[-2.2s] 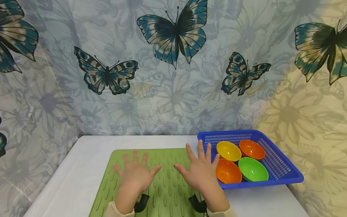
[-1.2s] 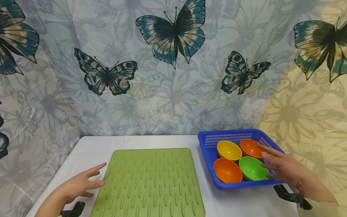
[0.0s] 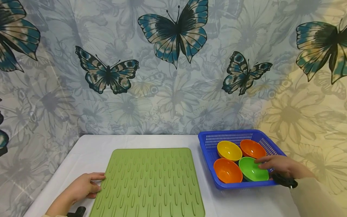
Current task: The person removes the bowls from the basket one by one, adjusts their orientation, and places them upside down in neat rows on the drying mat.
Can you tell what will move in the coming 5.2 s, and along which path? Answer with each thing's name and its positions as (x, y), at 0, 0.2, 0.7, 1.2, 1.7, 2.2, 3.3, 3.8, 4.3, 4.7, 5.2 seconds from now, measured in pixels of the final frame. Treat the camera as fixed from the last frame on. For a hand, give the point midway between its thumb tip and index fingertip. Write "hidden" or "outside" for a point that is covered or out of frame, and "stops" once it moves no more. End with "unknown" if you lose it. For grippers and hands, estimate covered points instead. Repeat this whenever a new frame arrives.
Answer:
green plastic bowl: (254, 169) (254, 169) (252, 170) (256, 167) (258, 162) (251, 161) (206, 167) (193, 166) (178, 170) (176, 171) (175, 172)
left hand: (108, 184) (107, 185) (107, 185) (107, 185) (107, 185) (107, 185) (114, 169) (142, 152) (164, 158) (166, 162) (167, 165)
right hand: (263, 166) (263, 168) (267, 169) (271, 167) (270, 164) (262, 162) (219, 164) (206, 162) (192, 166) (190, 166) (189, 167)

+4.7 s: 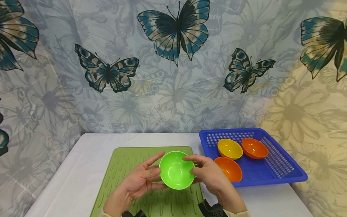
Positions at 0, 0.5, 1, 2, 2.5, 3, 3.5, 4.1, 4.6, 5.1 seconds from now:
green plastic bowl: (177, 171) (175, 172) (170, 166) (173, 171) (177, 179) (178, 180) (178, 180) (179, 174) (175, 174) (170, 173)
left hand: (167, 161) (168, 164) (164, 162) (171, 184) (179, 195) (180, 198) (181, 200) (183, 178) (180, 174) (174, 172)
right hand: (191, 165) (189, 166) (209, 144) (208, 149) (197, 163) (191, 171) (191, 171) (190, 166) (186, 165) (180, 170)

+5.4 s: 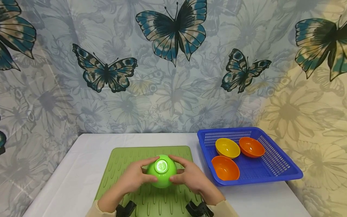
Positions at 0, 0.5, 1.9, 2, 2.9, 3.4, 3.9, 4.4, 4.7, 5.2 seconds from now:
green plastic bowl: (162, 171) (144, 160) (122, 155) stops
left hand: (163, 168) (144, 157) (122, 153) stops
right hand: (173, 167) (158, 156) (135, 153) (135, 153) (135, 154) (141, 153) (145, 151) (150, 151) (155, 150) (175, 146)

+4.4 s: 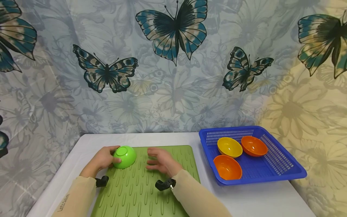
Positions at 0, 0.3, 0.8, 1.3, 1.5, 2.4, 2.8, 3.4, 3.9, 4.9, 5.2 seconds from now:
right hand: (152, 151) (156, 150) (177, 145) (226, 150) (243, 150) (243, 156) (238, 161) (236, 165) (239, 167) (242, 164) (243, 162)

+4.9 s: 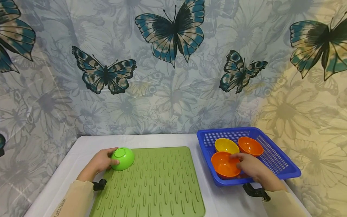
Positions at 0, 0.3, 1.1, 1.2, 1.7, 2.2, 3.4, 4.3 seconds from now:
orange plastic bowl: (226, 165) (227, 161) (224, 156) (223, 157) (213, 159) (200, 163) (182, 169) (179, 169)
left hand: (122, 156) (122, 156) (122, 155) (122, 155) (121, 151) (143, 149) (177, 167) (174, 165)
right hand: (239, 163) (240, 162) (236, 156) (235, 157) (225, 158) (213, 162) (194, 167) (193, 166)

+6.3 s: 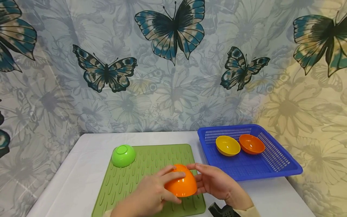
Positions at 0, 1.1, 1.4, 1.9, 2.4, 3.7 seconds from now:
orange plastic bowl: (181, 181) (181, 190) (181, 184) (180, 177) (177, 168) (180, 155)
left hand: (179, 201) (178, 212) (185, 207) (185, 178) (179, 167) (183, 152)
right hand: (194, 168) (191, 179) (192, 174) (190, 167) (187, 165) (191, 152)

